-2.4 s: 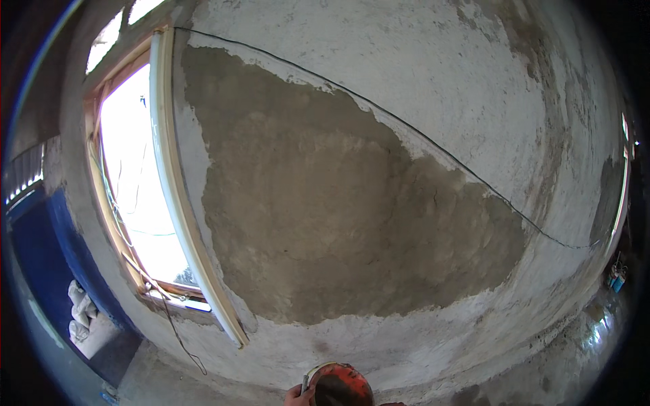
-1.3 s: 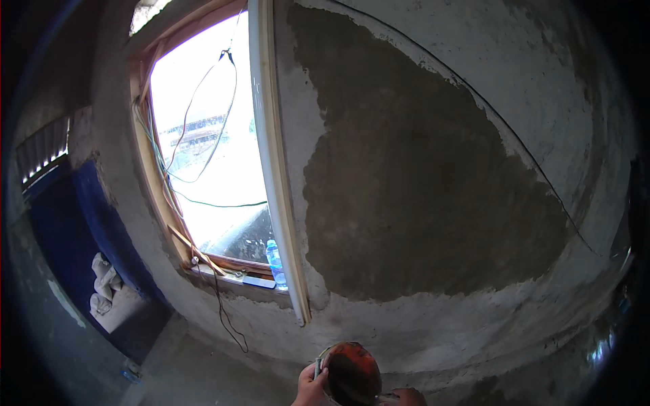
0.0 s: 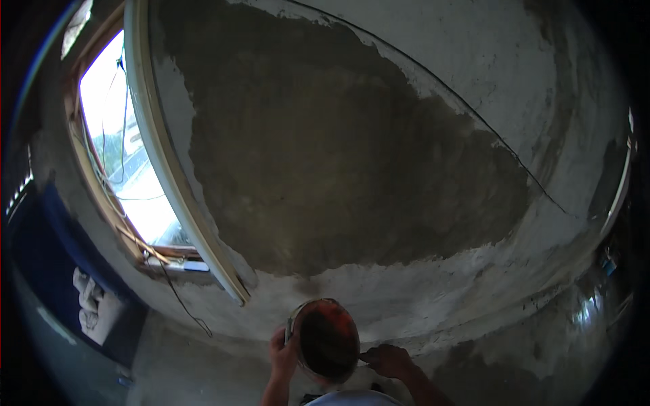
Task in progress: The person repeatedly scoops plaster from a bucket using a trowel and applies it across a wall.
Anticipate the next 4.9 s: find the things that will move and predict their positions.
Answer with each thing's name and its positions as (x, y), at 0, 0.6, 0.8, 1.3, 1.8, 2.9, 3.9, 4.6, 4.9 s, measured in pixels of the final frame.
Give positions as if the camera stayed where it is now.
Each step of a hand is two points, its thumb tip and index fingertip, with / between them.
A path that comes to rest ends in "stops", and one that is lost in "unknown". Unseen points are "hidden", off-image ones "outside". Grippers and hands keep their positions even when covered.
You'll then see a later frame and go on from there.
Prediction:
orange plaster bucket: (324, 341) (370, 319) (367, 316) (351, 320) (326, 333) (322, 335) (320, 335) (303, 327) (313, 336)
pointed metal trowel: (342, 352) (373, 313) (371, 324) (353, 332) (322, 350) (320, 334) (311, 346) (339, 318) (418, 269)
left hand: (296, 336)/(298, 337) (338, 319)/(338, 329) (340, 316)/(337, 326) (311, 314)/(311, 326) (280, 320)/(276, 333) (278, 318)/(275, 329) (284, 322)/(277, 332) (262, 328)/(264, 323) (270, 334)/(272, 331)
right hand: (370, 366)/(360, 357) (397, 327)/(391, 318) (396, 339)/(389, 332) (383, 343)/(374, 337) (351, 362)/(340, 352) (347, 344)/(345, 341) (338, 350)/(339, 351) (382, 340)/(365, 349) (433, 308)/(414, 307)

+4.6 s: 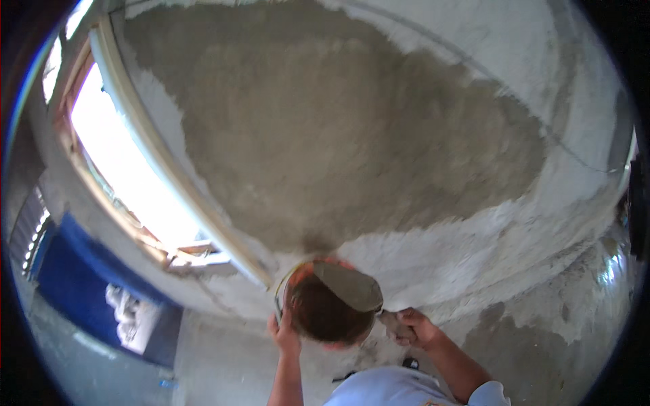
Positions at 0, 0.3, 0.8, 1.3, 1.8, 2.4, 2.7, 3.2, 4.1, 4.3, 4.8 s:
orange plaster bucket: (324, 306) (336, 313) (338, 312) (332, 308) (340, 309) (338, 309) (344, 310) (344, 316) (361, 313) (368, 314) (402, 304)
pointed metal trowel: (357, 293) (432, 236) (422, 114) (427, 113) (403, 102) (425, 107) (402, 92) (404, 94) (402, 223) (399, 291) (412, 313)
left hand: (284, 311)/(286, 306) (293, 316)/(295, 312) (299, 314)/(299, 312) (296, 321)/(297, 318) (303, 318)/(304, 312) (306, 319)/(309, 316) (310, 320)/(314, 322) (313, 323)/(314, 322) (326, 318)/(328, 325) (333, 317)/(337, 324) (374, 309)/(378, 316)
right hand: (402, 313)/(386, 322) (450, 276)/(431, 276) (451, 178)/(459, 149) (458, 169)/(456, 142) (442, 157)/(439, 126) (452, 167)/(451, 139) (430, 153)/(430, 123) (438, 154)/(434, 126) (433, 265)/(428, 247) (423, 317)/(424, 304) (441, 330)/(440, 321)

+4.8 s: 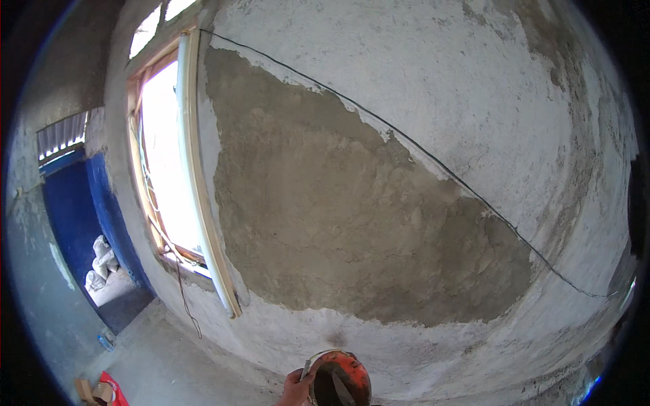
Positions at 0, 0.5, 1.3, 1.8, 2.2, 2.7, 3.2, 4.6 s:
orange plaster bucket: (338, 381) (326, 375) (240, 364) (241, 366) (260, 371) (294, 377) (325, 383) (307, 377)
pointed metal trowel: (344, 392) (325, 392) (261, 393) (257, 393) (269, 400) (300, 398) (330, 403) (312, 384)
left hand: (311, 373)/(312, 380) (303, 370)/(305, 376) (219, 353)/(225, 352) (220, 349)/(223, 351) (239, 353)/(241, 355) (269, 360)/(264, 365) (299, 368)/(301, 367) (286, 365)/(276, 369)
right hand: outside outside (264, 405)/(273, 399) outside/(269, 403) outside outside outside (325, 402)/(328, 399)

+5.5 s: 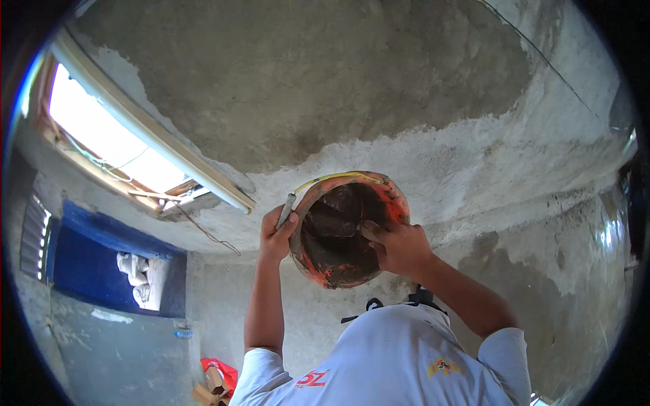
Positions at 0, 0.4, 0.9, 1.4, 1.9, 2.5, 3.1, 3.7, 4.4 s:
orange plaster bucket: (347, 229) (358, 218) (365, 220) (364, 219) (362, 220) (358, 220) stops
pointed metal trowel: (341, 221) (354, 215) (362, 219) (360, 214) (360, 233) (367, 220) (367, 227) (367, 223) (366, 233)
left hand: (295, 215)/(297, 221) (300, 201)/(297, 215) (315, 201)/(312, 212) (308, 197)/(307, 208) (304, 195)/(305, 198) (303, 197)/(304, 204) (303, 193)/(304, 199) (301, 194)/(301, 204) (303, 195)/(302, 205)
right hand: (379, 251)/(369, 235) (393, 236)/(380, 221) (405, 233)/(389, 218) (402, 232)/(387, 213) (403, 240)/(384, 226) (409, 238)/(393, 219) (406, 237)/(393, 225) (406, 232)/(393, 222) (404, 237)/(390, 227)

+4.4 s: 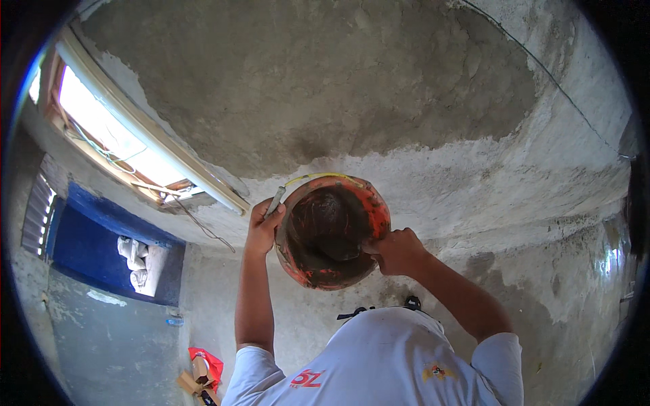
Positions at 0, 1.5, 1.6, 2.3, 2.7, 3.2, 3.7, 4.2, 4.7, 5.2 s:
orange plaster bucket: (332, 231) (321, 240) (336, 246) (418, 227) (422, 227) (397, 232) (355, 258) (345, 256) (354, 255) (355, 259)
pointed metal trowel: (344, 248) (393, 222) (434, 207) (508, 183) (505, 168) (453, 140) (370, 7) (369, 19) (369, 22) (393, 2)
left hand: (283, 207)/(283, 215) (277, 242)/(277, 236) (293, 244)/(294, 239) (385, 224)/(390, 226) (391, 225)/(396, 230) (366, 232)/(372, 240) (326, 261)/(329, 264) (315, 258)/(317, 262) (325, 256)/(327, 260) (327, 264)/(329, 266)
right hand: (382, 256)/(370, 245) (432, 254)/(415, 264) (460, 250)/(436, 254) (522, 218)/(504, 217) (523, 204)/(503, 202) (486, 183)/(475, 185) (425, 64)/(419, 37) (423, 74)/(418, 45) (431, 65)/(419, 33) (451, 62)/(438, 32)

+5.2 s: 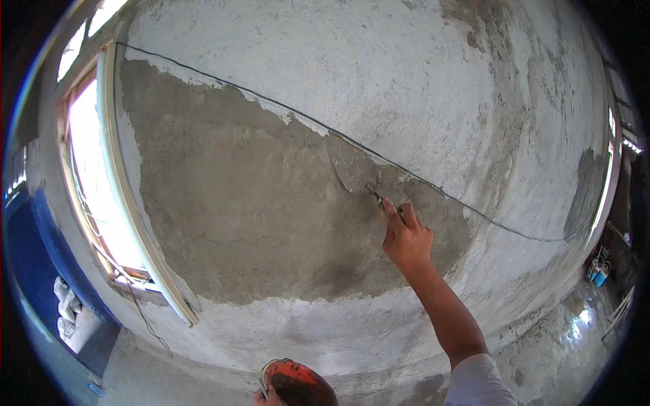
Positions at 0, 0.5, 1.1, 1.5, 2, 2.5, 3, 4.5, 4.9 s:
orange plaster bucket: (299, 386) (294, 390) (292, 390) (298, 391) (294, 393) (294, 395) (297, 401) (304, 374) (302, 357)
pointed metal trowel: (357, 173) (348, 169) (338, 170) (335, 162) (354, 167) (353, 171) (351, 182) (326, 386) (316, 349)
left hand: (272, 387)/(272, 389) (268, 392)/(267, 395) (266, 392)/(267, 396) (271, 390)/(272, 393) (269, 392)/(269, 395) (268, 394)/(267, 396) (268, 398)/(268, 397) (272, 374)/(275, 372) (273, 356)/(272, 365)
right hand: (394, 225)/(387, 202) (379, 221)/(377, 197) (376, 219)/(368, 195) (377, 215)/(368, 190) (396, 220)/(385, 194) (388, 227)/(382, 204) (383, 236)/(377, 215) (352, 397)/(350, 385) (353, 364)/(347, 356)

